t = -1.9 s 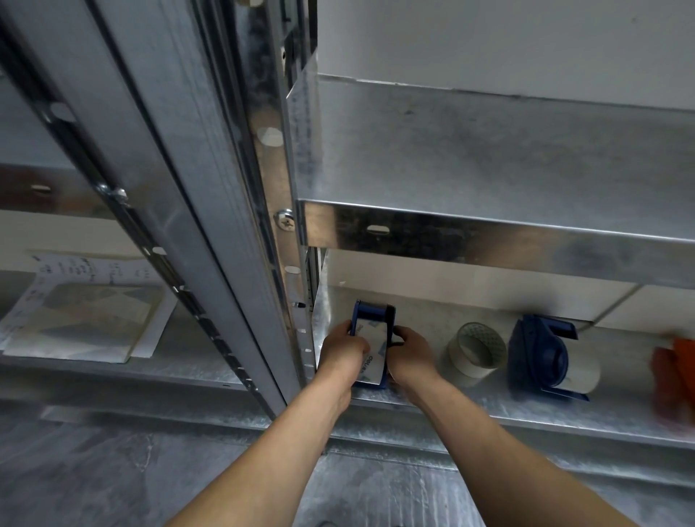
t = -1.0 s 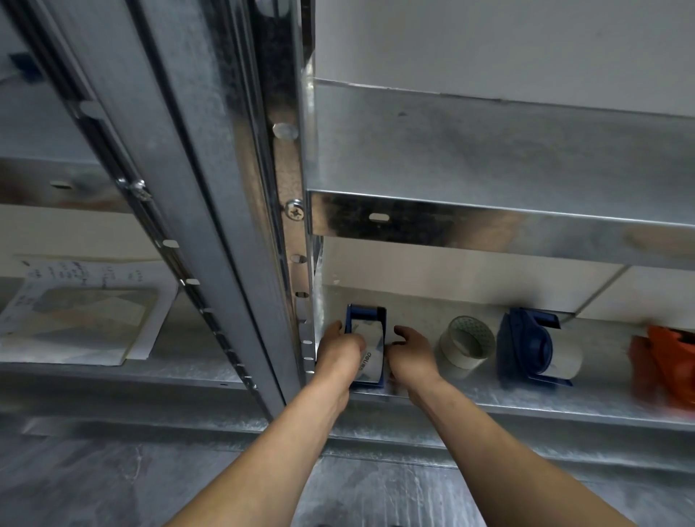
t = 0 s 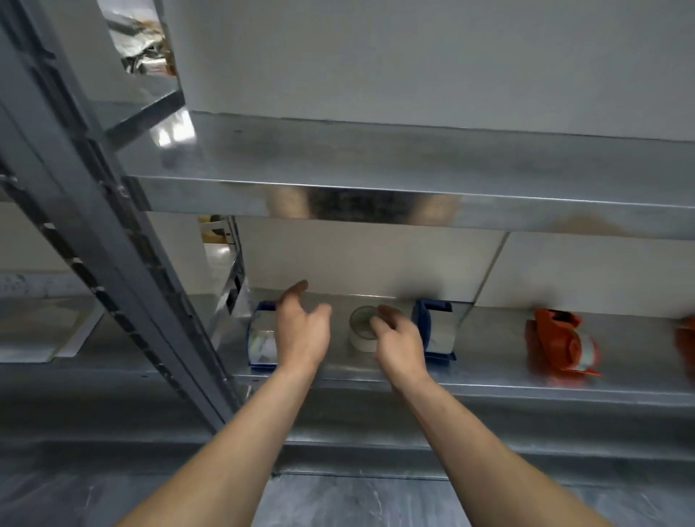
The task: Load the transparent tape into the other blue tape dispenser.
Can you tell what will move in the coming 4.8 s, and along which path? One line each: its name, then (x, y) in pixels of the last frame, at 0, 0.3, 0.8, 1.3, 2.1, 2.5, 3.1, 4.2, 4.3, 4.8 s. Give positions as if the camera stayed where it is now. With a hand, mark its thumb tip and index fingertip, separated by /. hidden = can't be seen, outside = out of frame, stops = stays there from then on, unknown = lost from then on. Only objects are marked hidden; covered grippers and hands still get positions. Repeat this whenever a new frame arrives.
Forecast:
blue tape dispenser: (435, 330) (435, 330) (435, 330) (435, 330) (451, 347) (452, 348) (454, 347) (454, 337) stops
empty cardboard tape core: (441, 331) (441, 331) (441, 331) (441, 331) (453, 351) (455, 353) (454, 308) (512, 317) (500, 327) (495, 333)
left hand: (323, 306)/(308, 282) (400, 323)/(381, 294) (438, 331)/(420, 309) (437, 340)/(443, 323) (454, 354)/(464, 339) (468, 365)/(464, 341) (468, 276)/(461, 292) (446, 286)/(453, 294) (448, 287)/(451, 293) (453, 290)/(456, 294)
right hand: (373, 318)/(377, 307) (449, 327)/(444, 315) (493, 334)/(489, 318) (471, 346)/(473, 330) (470, 350)/(464, 339) (462, 355)/(457, 346) (476, 372)/(458, 348) (507, 324)/(499, 326) (508, 335)/(495, 335) (497, 349)/(487, 333)

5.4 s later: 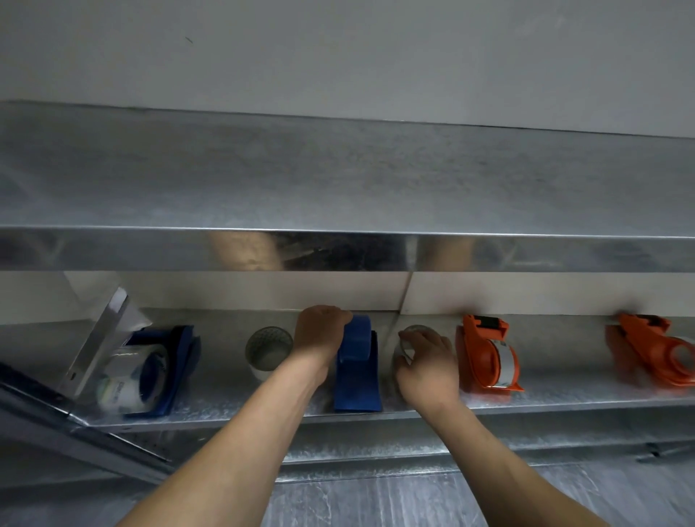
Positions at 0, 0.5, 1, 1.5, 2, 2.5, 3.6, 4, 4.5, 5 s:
left hand: (347, 314)/(349, 320) (346, 304)/(340, 308) (416, 303)/(400, 278) outside outside outside outside outside outside outside
right hand: (400, 357)/(399, 339) (392, 332)/(398, 328) (485, 330)/(456, 314) outside outside outside outside outside outside outside

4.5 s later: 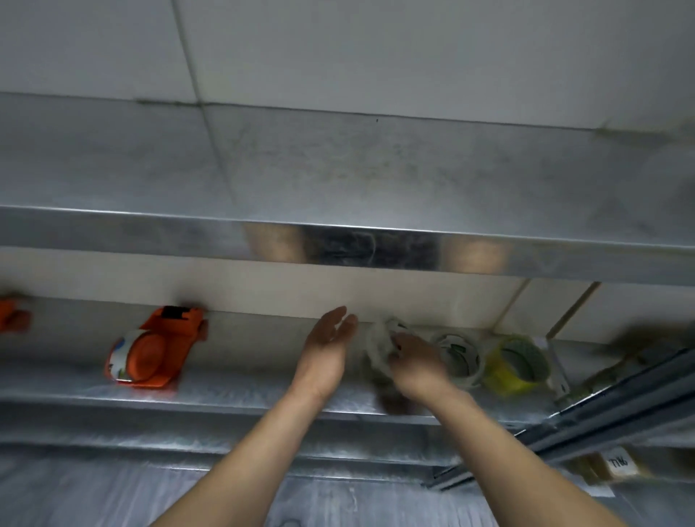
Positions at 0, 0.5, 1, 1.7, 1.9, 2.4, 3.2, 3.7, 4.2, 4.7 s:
transparent tape roll: (389, 346) (359, 312) (255, 345) outside outside outside outside outside outside outside
left hand: (350, 319)/(348, 306) (351, 300)/(364, 302) (236, 359)/(243, 344) outside outside outside outside outside outside outside
right hand: (389, 348)/(388, 351) (378, 302)/(359, 303) (245, 358)/(230, 345) outside outside outside outside outside outside outside

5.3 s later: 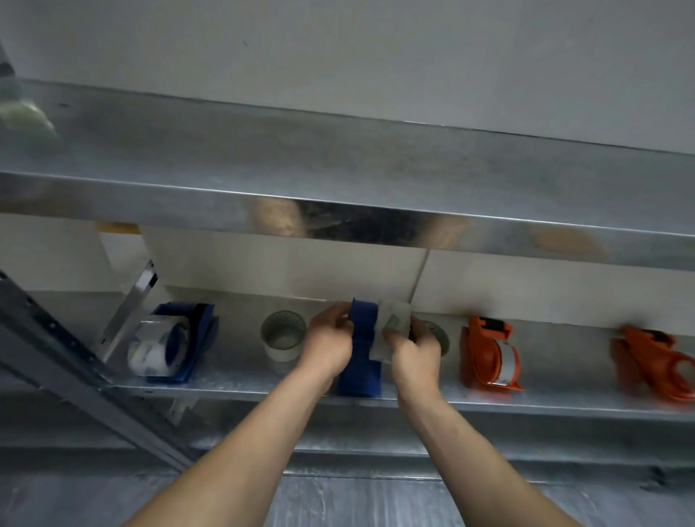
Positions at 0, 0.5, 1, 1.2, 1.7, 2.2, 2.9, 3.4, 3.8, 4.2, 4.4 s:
blue tape dispenser: (362, 351) (360, 351) (360, 362) (360, 363) (361, 354) (360, 355) (362, 355) (364, 354) (362, 354) (358, 345) (350, 324)
transparent tape roll: (391, 330) (385, 328) (368, 325) (369, 325) (362, 361) (361, 360) (365, 354) (362, 351) (363, 351) (340, 344) (318, 322)
left hand: (345, 323)/(363, 308) (341, 323)/(353, 301) (346, 325)/(366, 303) (352, 348)/(365, 310) (348, 398)/(364, 371) (348, 394)/(359, 363) (363, 355)/(359, 374) (372, 337)/(365, 363) (369, 343)/(367, 359) (328, 324)/(338, 325) (294, 304)/(304, 307)
right hand: (387, 323)/(388, 313) (383, 327)/(380, 314) (363, 341)/(356, 313) (369, 340)/(356, 315) (366, 390)/(353, 367) (363, 388)/(352, 358) (366, 349)/(362, 368) (365, 326)/(356, 347) (367, 326)/(358, 346) (392, 328)/(368, 340) (377, 347)/(358, 318)

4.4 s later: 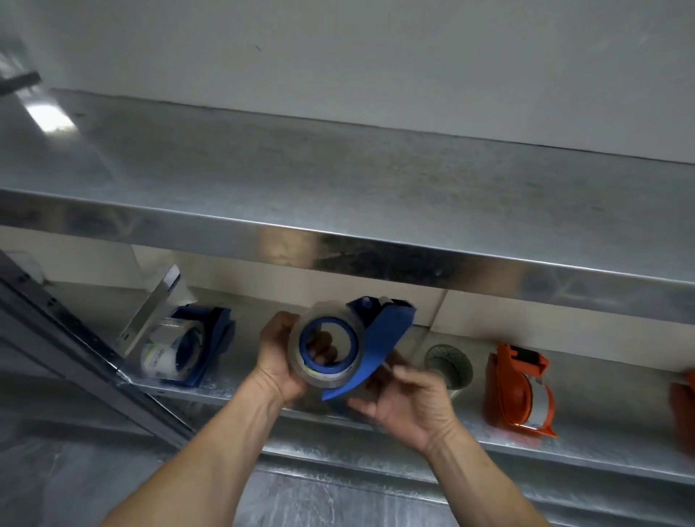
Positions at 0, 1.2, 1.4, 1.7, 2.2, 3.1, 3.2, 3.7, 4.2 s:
blue tape dispenser: (364, 344) (360, 378) (360, 378) (364, 374) (372, 370) (391, 367) stops
transparent tape roll: (326, 344) (371, 336) (369, 336) (375, 336) (379, 333) (384, 336) (385, 335) (381, 335) (379, 337)
left hand: (302, 322)/(314, 326) (363, 314)/(372, 307) (360, 307)/(368, 307) (372, 318)/(373, 315) (369, 308)/(378, 313) (355, 308)/(363, 311) (354, 311)/(361, 313) (352, 314)/(354, 314) (352, 336)/(344, 325)
right hand: (386, 380)/(370, 343) (356, 386)/(362, 363) (355, 387)/(360, 364) (357, 393)/(362, 362) (352, 397)/(366, 362) (363, 408)/(375, 372) (367, 408)/(375, 372) (364, 408)/(369, 367) (362, 414)/(367, 367)

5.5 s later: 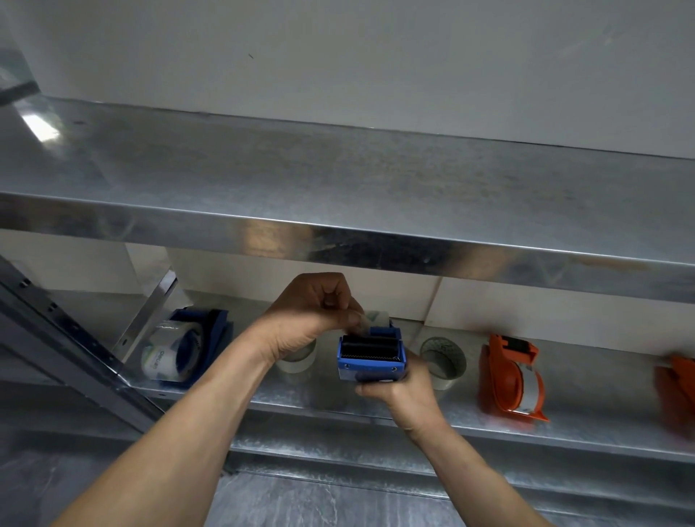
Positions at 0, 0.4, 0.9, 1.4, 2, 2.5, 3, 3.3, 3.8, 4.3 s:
blue tape dispenser: (371, 352) (363, 357) (376, 354) (359, 355) (363, 354) (363, 356) (367, 343) (356, 352) (350, 356) (366, 350)
transparent tape roll: (372, 323) (370, 325) (377, 321) (365, 323) (366, 323) (365, 324) (362, 316) (360, 323) (349, 323) (372, 321)
left hand: (356, 324)/(347, 313) (367, 315)/(356, 310) (372, 308)/(357, 312) (358, 301)/(345, 302) (368, 283)/(361, 295) (364, 275)/(368, 293) (361, 276)/(367, 288) (372, 279)/(381, 291) (342, 259)/(355, 280) (391, 272)/(400, 290)
right hand: (357, 390)/(361, 357) (355, 392)/(358, 355) (361, 391)/(365, 356) (356, 388)/(354, 350) (354, 382)/(357, 346) (355, 386)/(357, 351) (355, 379)/(356, 349) (351, 384)/(348, 348) (345, 390)/(343, 350) (358, 382)/(352, 348)

